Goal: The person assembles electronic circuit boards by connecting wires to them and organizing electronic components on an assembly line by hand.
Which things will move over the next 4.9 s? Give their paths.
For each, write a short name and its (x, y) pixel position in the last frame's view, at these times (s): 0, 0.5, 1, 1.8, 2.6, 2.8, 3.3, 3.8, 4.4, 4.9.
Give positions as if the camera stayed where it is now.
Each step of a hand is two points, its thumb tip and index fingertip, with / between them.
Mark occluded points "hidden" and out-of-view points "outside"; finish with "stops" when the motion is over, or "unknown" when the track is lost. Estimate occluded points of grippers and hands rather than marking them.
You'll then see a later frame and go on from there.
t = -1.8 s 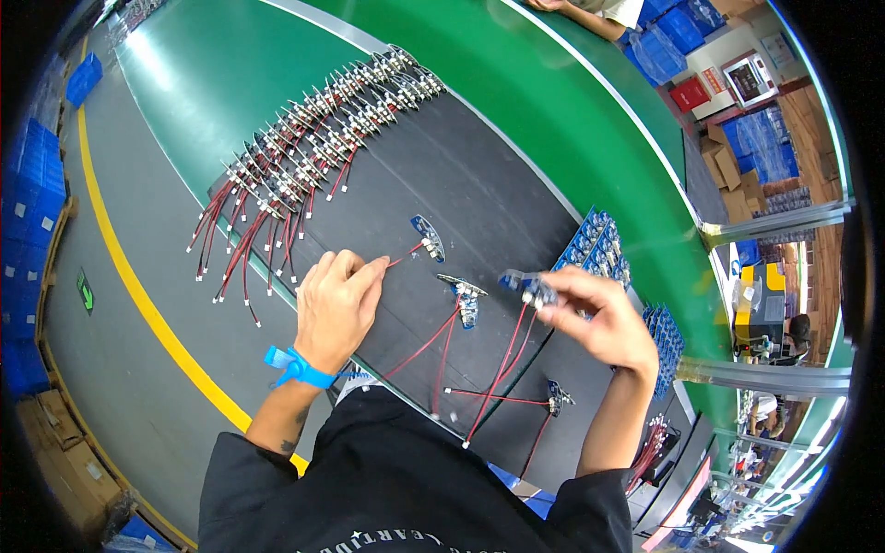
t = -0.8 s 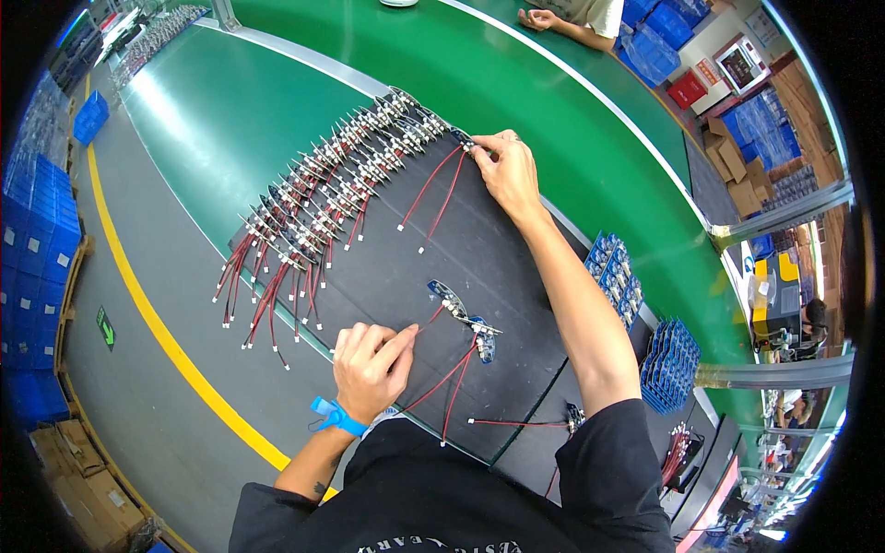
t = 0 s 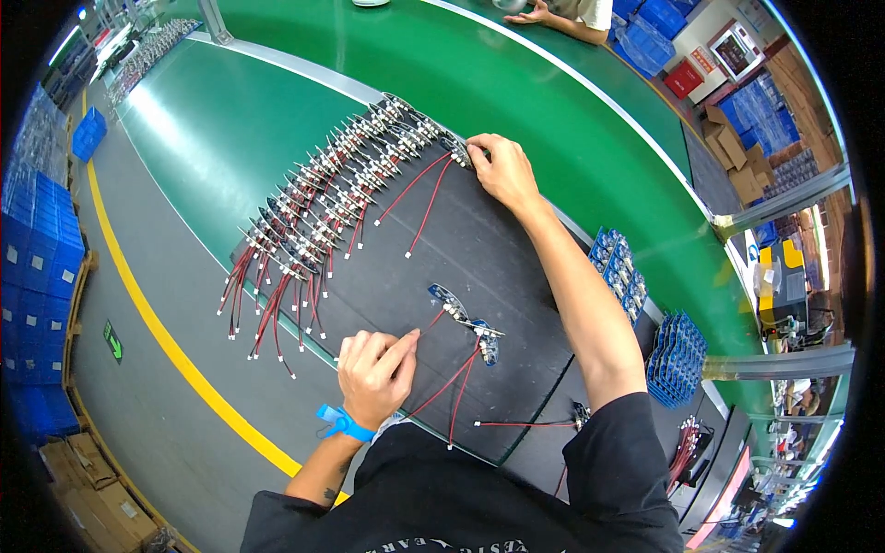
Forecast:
blue circuit board with two red wires: (484, 329) (484, 329) (484, 329) (484, 329) (474, 360) (466, 308) (449, 151) stops
blue circuit board with red wire: (448, 301) (448, 301) (448, 301) (448, 301) (448, 301) (448, 301) (448, 301) (448, 301) (448, 301) (434, 218)
left hand: (408, 347)/(415, 335) (408, 345)/(413, 335) (409, 345)/(413, 336) (405, 348)/(412, 336) (408, 347)/(412, 338) (407, 348)/(411, 339) (407, 345)/(410, 335) (404, 345)/(409, 335) (404, 344)/(408, 334) (394, 348)/(395, 329)
right hand: (472, 149)/(470, 143) (474, 151)/(471, 145) (465, 155)/(473, 157) (480, 197)/(486, 199) (497, 354)/(491, 345) (487, 302)/(480, 297) (459, 156)/(465, 154) (465, 148)/(466, 146) (448, 207)/(465, 206) (449, 233)/(456, 232)

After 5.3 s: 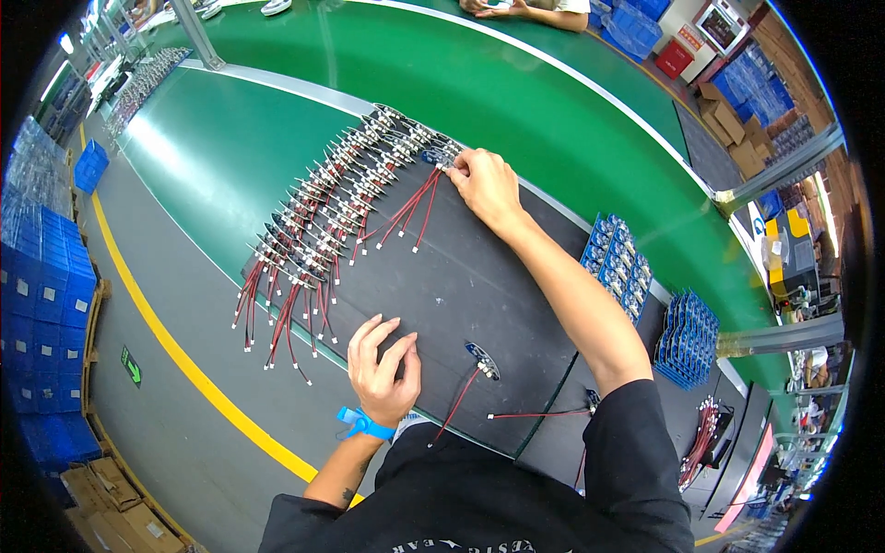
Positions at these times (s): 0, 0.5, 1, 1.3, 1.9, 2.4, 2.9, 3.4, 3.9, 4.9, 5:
blue circuit board with red wire: (483, 361) (483, 361) (459, 318) (445, 165) (442, 169) (438, 167) (438, 167) (438, 167) (438, 167) hidden hidden
blue circuit board with red wire: (592, 400) (592, 400) (592, 400) (592, 400) (592, 400) (592, 400) (595, 399) (592, 397) (592, 404) (435, 175) (434, 172)
left hand: (406, 347)/(412, 337) (407, 346)/(411, 335) (402, 349)/(388, 321) (419, 277)/(414, 250) (443, 221)/(423, 190) (436, 217)/(420, 183) (465, 237)/(466, 209) (439, 225)/(416, 190) (442, 230)/(416, 197) (445, 233)/(420, 199) (444, 232)/(424, 201)
right hand: (449, 171)/(458, 169) (478, 191)/(489, 194) (483, 328)/(485, 323) (457, 178)/(461, 179) (447, 182)/(458, 176) (628, 369)/(634, 358) (604, 416)/(610, 399) (601, 415)/(611, 411) (600, 420)/(610, 419) (444, 182)/(448, 179) (446, 184)/(451, 177)

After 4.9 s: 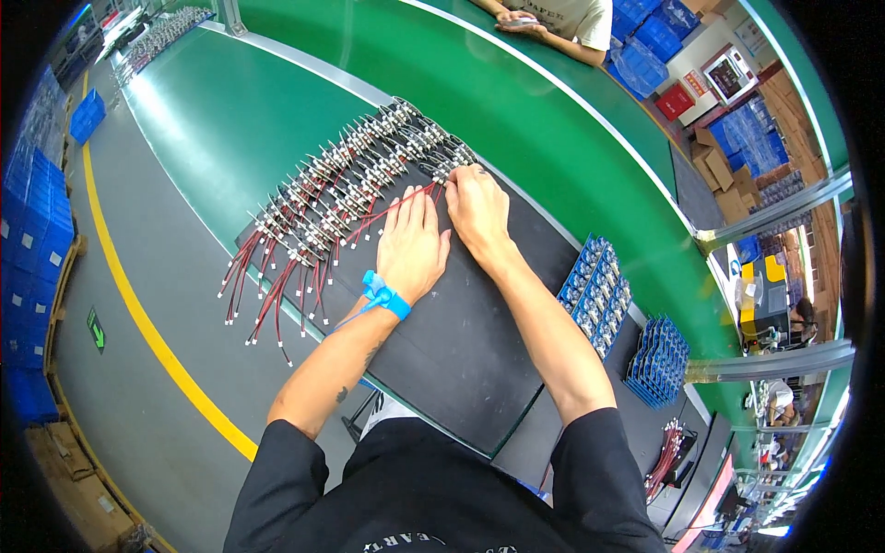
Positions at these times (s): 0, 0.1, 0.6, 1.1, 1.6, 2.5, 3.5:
blue circuit board with red wire: (574, 410) (574, 410) (574, 410) (574, 410) (574, 410) (446, 179) (437, 179)
left hand: (445, 231)/(426, 195) (445, 230)/(430, 197) (427, 226)/(425, 204) (424, 224)/(422, 204) (428, 223)/(424, 203) (387, 178)/(390, 178) (410, 217)/(409, 206)
right hand: (451, 183)/(455, 181) (452, 185)/(458, 179) (450, 184)/(455, 181) (451, 184)/(458, 180) (593, 395)/(599, 379) (448, 187)/(454, 181) (440, 192)/(449, 184)

